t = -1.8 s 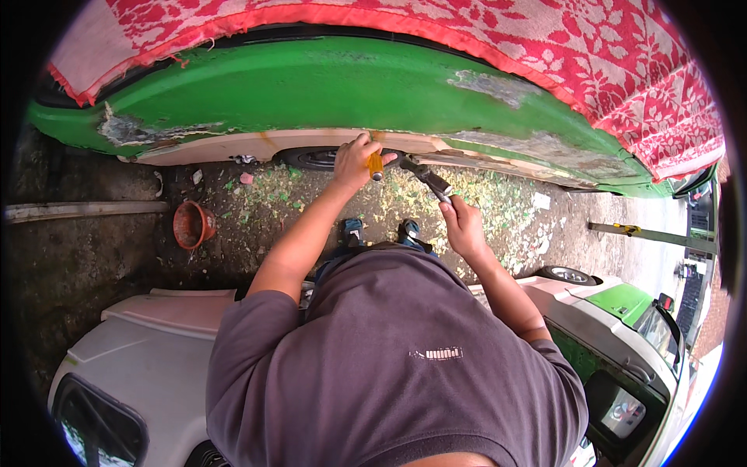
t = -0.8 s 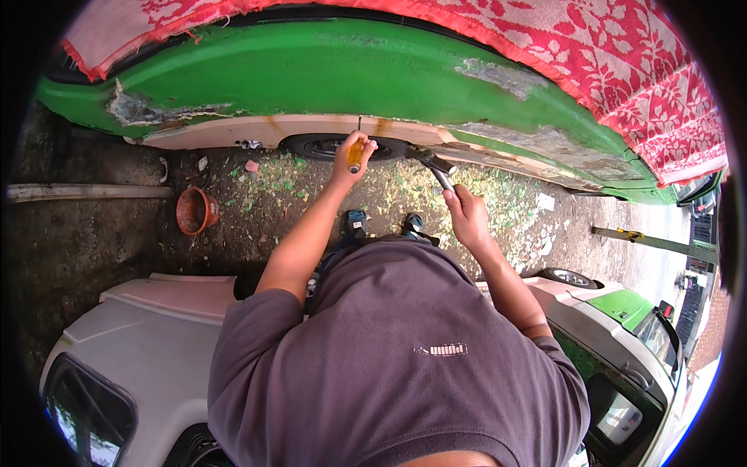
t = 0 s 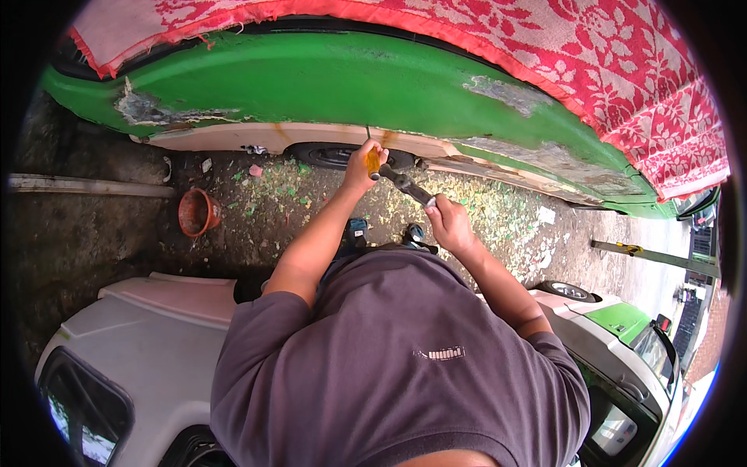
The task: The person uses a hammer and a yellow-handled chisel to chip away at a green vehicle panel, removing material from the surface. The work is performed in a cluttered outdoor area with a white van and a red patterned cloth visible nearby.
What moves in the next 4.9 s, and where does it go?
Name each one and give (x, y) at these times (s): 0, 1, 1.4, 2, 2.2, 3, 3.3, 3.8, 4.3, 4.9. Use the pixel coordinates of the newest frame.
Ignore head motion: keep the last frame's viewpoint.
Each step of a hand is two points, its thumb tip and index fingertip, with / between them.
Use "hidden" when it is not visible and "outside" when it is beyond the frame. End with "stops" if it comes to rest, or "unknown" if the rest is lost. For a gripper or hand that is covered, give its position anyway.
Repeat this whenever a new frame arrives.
yellow-handled chisel: (372, 159) (365, 165) (367, 160) (367, 154) (372, 150) (388, 145) (390, 159) (389, 166) (374, 161) (373, 166)
metal-handled hammer: (420, 196) (413, 208) (402, 199) (413, 201) (415, 194) (441, 181) (472, 178) (459, 178) (409, 204) (418, 197)
left hand: (388, 151)/(377, 154) (380, 156)/(372, 157) (381, 153)/(374, 155) (381, 144)/(373, 148) (383, 143)/(376, 146) (391, 142)/(385, 140) (402, 150)/(391, 151) (399, 155)/(390, 155) (390, 147)/(382, 151) (387, 153)/(379, 154)
right hand: (422, 205)/(432, 209) (419, 212)/(428, 209) (411, 211)/(425, 210) (412, 201)/(425, 204) (413, 199)/(426, 202) (436, 192)/(441, 202) (465, 191)/(465, 205) (456, 191)/(461, 206) (418, 215)/(431, 213) (425, 208)/(438, 206)

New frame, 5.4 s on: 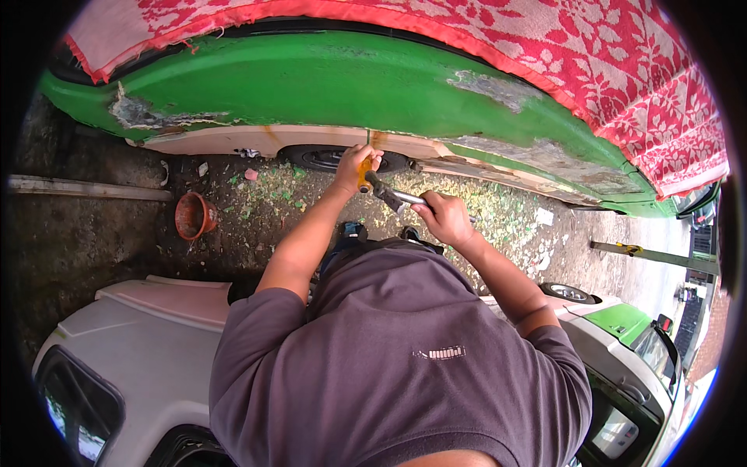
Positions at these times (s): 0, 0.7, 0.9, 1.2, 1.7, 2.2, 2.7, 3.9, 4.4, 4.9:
yellow-handled chisel: (364, 168) (371, 161) (372, 160) (369, 162) (371, 162) (369, 160) (367, 160) (375, 151) (395, 145) (402, 139)
metal-handled hammer: (405, 197) (399, 214) (400, 204) (401, 205) (395, 206) (398, 206) (402, 207) (408, 200) (432, 180) (440, 175)
left hand: (378, 157)/(370, 157) (382, 150)/(374, 151) (382, 150)/(374, 151) (381, 153)/(373, 152) (383, 152)/(374, 151) (380, 151)/(373, 152) (382, 151)/(373, 150) (387, 145)/(379, 144) (396, 141)/(392, 135) (399, 141)/(395, 137)
right hand: (412, 207)/(424, 205) (407, 219)/(420, 216) (411, 215)/(423, 211) (409, 214)/(420, 211) (407, 217)/(420, 213) (407, 215)/(421, 211) (407, 213)/(421, 209) (413, 206)/(426, 206) (435, 197)/(444, 203) (440, 192)/(448, 203)

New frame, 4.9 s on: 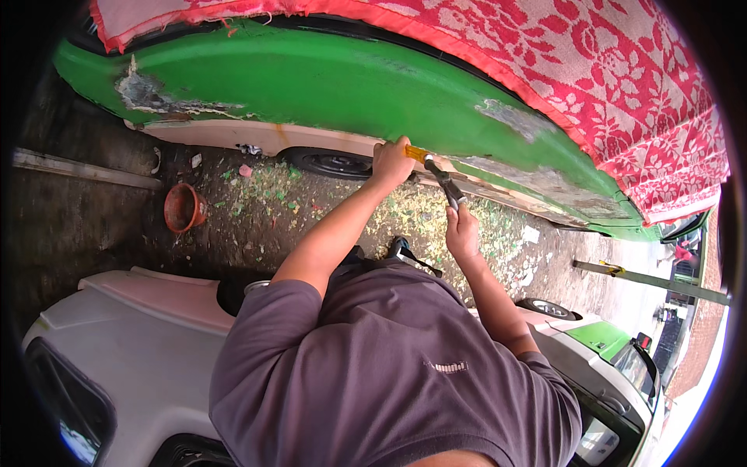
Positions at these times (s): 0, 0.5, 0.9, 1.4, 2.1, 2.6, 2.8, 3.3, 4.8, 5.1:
yellow-handled chisel: (413, 153) (417, 151) (417, 148) (402, 144) (396, 181) (387, 187) (382, 188) (375, 175) (367, 181) (366, 167)
metal-handled hammer: (451, 193) (460, 188) (469, 177) (454, 171) (477, 185) (479, 184) (476, 189) (473, 193) (393, 224) (394, 215)
left hand: (410, 154)/(406, 150) (412, 151)/(408, 148) (414, 148)/(407, 146) (402, 148)/(394, 146) (410, 171)/(400, 170) (404, 175)/(395, 174) (401, 176)/(390, 173) (393, 164)/(387, 162) (379, 173)/(377, 169) (382, 160)/(378, 157)
right hand: (450, 209)/(455, 220) (457, 204)/(459, 216) (462, 192)/(463, 207) (454, 186)/(456, 202) (475, 201)/(471, 216) (478, 199)/(476, 215) (475, 203)/(474, 219) (470, 211)/(467, 227) (404, 237)/(417, 234) (406, 228)/(420, 225)

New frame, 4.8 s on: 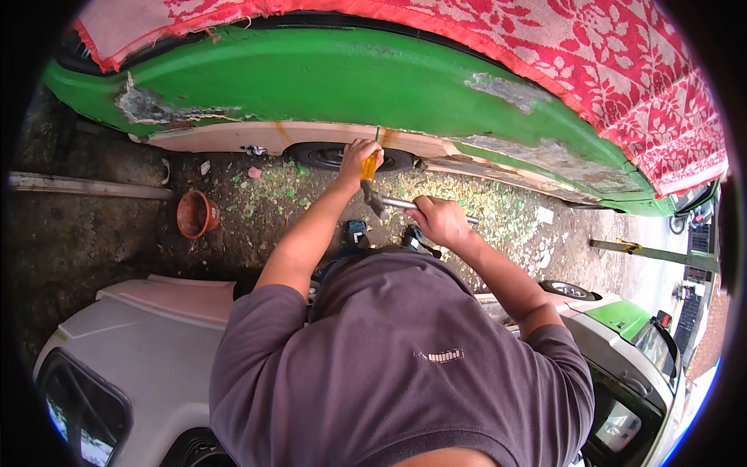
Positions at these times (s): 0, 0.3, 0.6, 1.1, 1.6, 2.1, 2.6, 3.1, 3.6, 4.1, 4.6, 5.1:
yellow-handled chisel: (370, 165) (368, 152) (372, 149) (374, 162) (379, 153) (386, 158) (389, 158) (389, 168) (389, 167) (397, 157) stops
metal-handled hammer: (397, 203) (397, 194) (409, 188) (433, 186) (423, 189) (459, 168) (455, 169) (456, 174) (458, 176) (418, 205) (426, 199) (431, 196)
left hand: (382, 156)/(379, 152) (383, 143)/(378, 141) (386, 140)/(381, 141) (385, 149)/(380, 148) (388, 147)/(384, 145) (400, 149)/(393, 148) (404, 149)/(398, 147) (403, 155)/(399, 153) (404, 154)/(399, 152) (407, 147)/(403, 146) stops
right hand: (409, 215)/(422, 211) (410, 206)/(425, 202) (418, 198)/(430, 197) (439, 197)/(448, 200) (428, 196)/(439, 198) (461, 182)/(463, 199) (458, 183)/(462, 197) (460, 187)/(465, 202) (461, 190)/(467, 204) (431, 215)/(439, 209) (436, 212)/(445, 209) (439, 207)/(450, 208)

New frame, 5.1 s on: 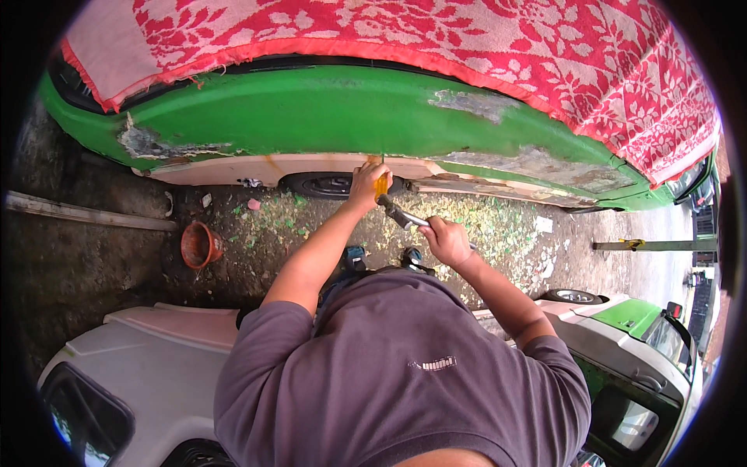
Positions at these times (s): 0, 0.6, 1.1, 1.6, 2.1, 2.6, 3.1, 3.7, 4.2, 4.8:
yellow-handled chisel: (382, 183) (382, 183) (381, 188) (379, 185) (391, 182) (392, 180) (392, 180) (400, 189) (398, 185) (413, 193)
metal-handled hammer: (412, 219) (425, 232) (430, 225) (421, 233) (427, 224) (427, 221) (428, 216) (459, 207) (460, 206) (465, 209)
left hand: (391, 175)/(386, 175) (392, 174)/(388, 173) (391, 176)/(386, 176) (393, 174)/(386, 174) (399, 174)/(393, 175) (400, 174)/(395, 174) (401, 173)/(395, 173) (406, 180)/(402, 180) (402, 181)/(399, 179) (403, 182)/(405, 182)
right hand: (420, 230)/(432, 230) (427, 233)/(437, 233) (428, 230)/(440, 231) (424, 234)/(435, 231) (436, 234)/(444, 232) (432, 230)/(443, 231) (435, 227)/(446, 227) (458, 217)/(466, 227) (460, 216)/(467, 226) (467, 220)/(474, 231)

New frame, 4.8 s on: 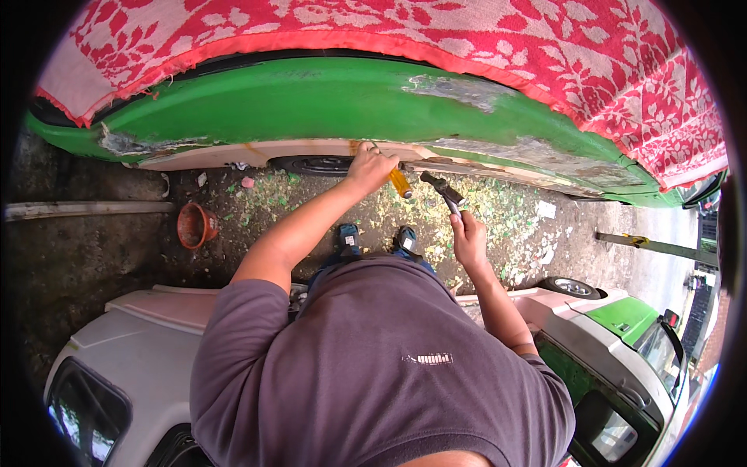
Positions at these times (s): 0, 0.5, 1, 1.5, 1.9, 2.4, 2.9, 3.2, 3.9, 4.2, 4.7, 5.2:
yellow-handled chisel: (398, 180) (394, 176) (395, 167) (374, 164) (395, 182) (368, 181) (370, 182) (371, 183) (368, 181) (368, 178) (365, 190) (363, 179)
metal-handled hammer: (451, 202) (451, 212) (432, 221) (433, 211) (448, 205) (456, 206) (450, 206) (432, 208) (414, 211) (424, 204) (402, 233) (383, 242)
left hand: (388, 168)/(390, 169) (388, 166)/(389, 166) (391, 162)/(390, 161) (373, 160)/(373, 160) (392, 172)/(392, 170) (380, 171)/(374, 169) (381, 169)/(374, 168) (380, 169)/(373, 169) (378, 168)/(372, 167) (378, 166)/(372, 164) (375, 172)/(370, 171) (374, 164)/(369, 163)
right hand: (451, 215)/(459, 227) (449, 225)/(456, 231) (439, 232)/(444, 234) (435, 222)/(442, 230) (448, 218)/(453, 228) (456, 220)/(459, 232) (450, 218)/(458, 230) (436, 223)/(444, 227) (418, 218)/(428, 219) (429, 217)/(437, 223) (412, 238)/(421, 232) (394, 244)/(404, 235)

